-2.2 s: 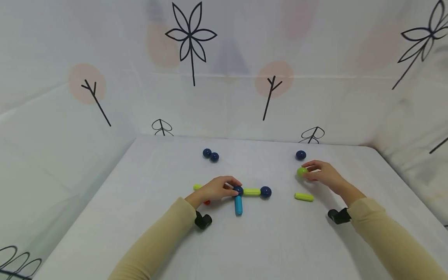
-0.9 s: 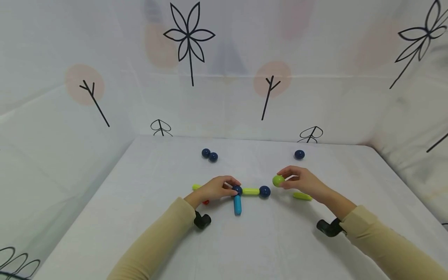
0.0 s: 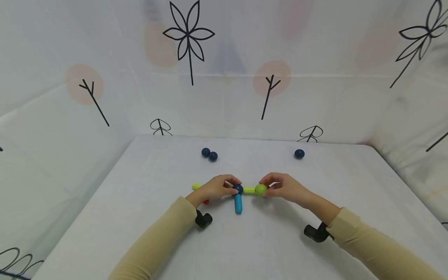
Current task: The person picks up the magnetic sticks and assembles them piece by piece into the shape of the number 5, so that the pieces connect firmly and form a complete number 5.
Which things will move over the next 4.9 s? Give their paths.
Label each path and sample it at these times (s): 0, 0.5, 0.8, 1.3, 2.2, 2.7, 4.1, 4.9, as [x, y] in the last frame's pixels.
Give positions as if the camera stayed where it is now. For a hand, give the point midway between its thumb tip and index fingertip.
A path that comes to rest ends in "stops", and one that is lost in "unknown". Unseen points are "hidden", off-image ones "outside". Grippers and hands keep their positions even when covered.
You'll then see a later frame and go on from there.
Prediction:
green ball: [260, 190] [250, 201] [248, 206] [243, 215] [240, 218] [240, 218] [240, 215] [240, 214]
left hand: [246, 189] [246, 188] [246, 188] [246, 188] [245, 188] [246, 188] [246, 214] [246, 213]
right hand: [268, 189] [258, 201] [255, 206] [252, 214] [247, 218] [247, 217] [261, 204] [287, 197]

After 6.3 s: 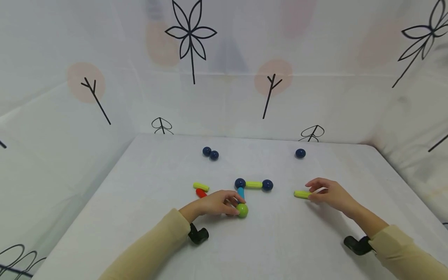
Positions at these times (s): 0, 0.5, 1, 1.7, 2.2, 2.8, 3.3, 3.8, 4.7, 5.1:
lime green stick: [304, 194] [303, 194] [295, 196] [277, 200] [265, 206] [257, 212] stops
right hand: [314, 193] [312, 195] [305, 198] [285, 202] [274, 207] [267, 212] [267, 212] [275, 203] [294, 180] [299, 173]

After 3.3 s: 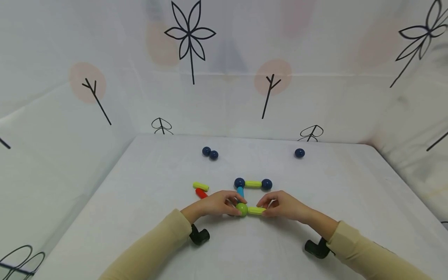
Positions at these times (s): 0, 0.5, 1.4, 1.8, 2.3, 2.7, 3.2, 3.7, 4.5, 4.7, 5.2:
dark blue ball: [300, 153] [300, 153] [300, 153] [300, 153] [300, 153] [300, 153] [299, 153] [300, 158] [295, 169] [292, 174] [286, 183]
right hand: [266, 211] [274, 202] [293, 180] [298, 172] [306, 163] [311, 156] [310, 153] [308, 157] [300, 169] [296, 174] [291, 185]

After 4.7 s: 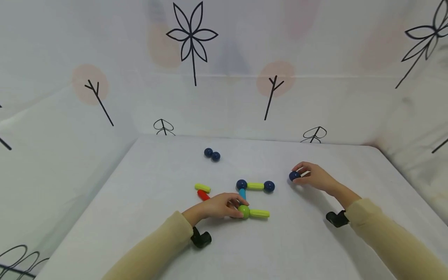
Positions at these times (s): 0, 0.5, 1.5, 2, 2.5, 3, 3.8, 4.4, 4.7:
dark blue ball: [295, 177] [289, 186] [277, 205] [275, 212] stops
left hand: [252, 212] [251, 212] [252, 212] [252, 212] [252, 211] [245, 206] [219, 197] [212, 198] [211, 200]
right hand: [299, 176] [294, 187] [283, 205] [283, 213] [282, 216] stops

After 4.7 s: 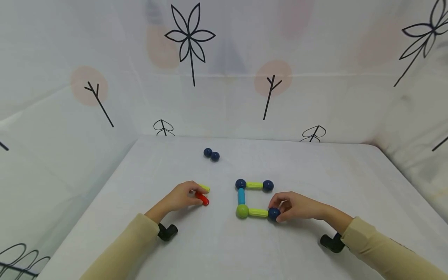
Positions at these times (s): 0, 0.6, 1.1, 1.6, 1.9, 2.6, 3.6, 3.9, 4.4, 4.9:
red stick: [202, 199] [204, 201] [212, 209] [223, 218] [233, 223] [251, 228] [274, 230] stops
left hand: [210, 199] [212, 202] [219, 206] [230, 216] [239, 220] [258, 225] [281, 228] [283, 227] [282, 228] [271, 231]

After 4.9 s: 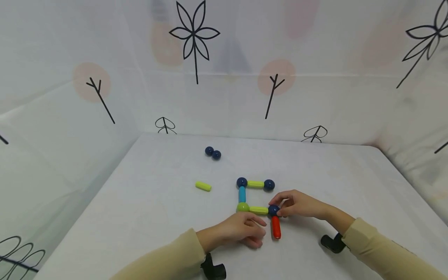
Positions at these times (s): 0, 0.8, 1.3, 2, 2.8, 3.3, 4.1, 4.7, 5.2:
dark blue ball: [216, 155] [216, 155] [216, 155] [217, 154] [219, 158] [223, 161] [245, 187] [260, 209] [272, 235]
left hand: [272, 230] [234, 191] [229, 170] [226, 154] [226, 156] [231, 160] [254, 186] [268, 210] [279, 235]

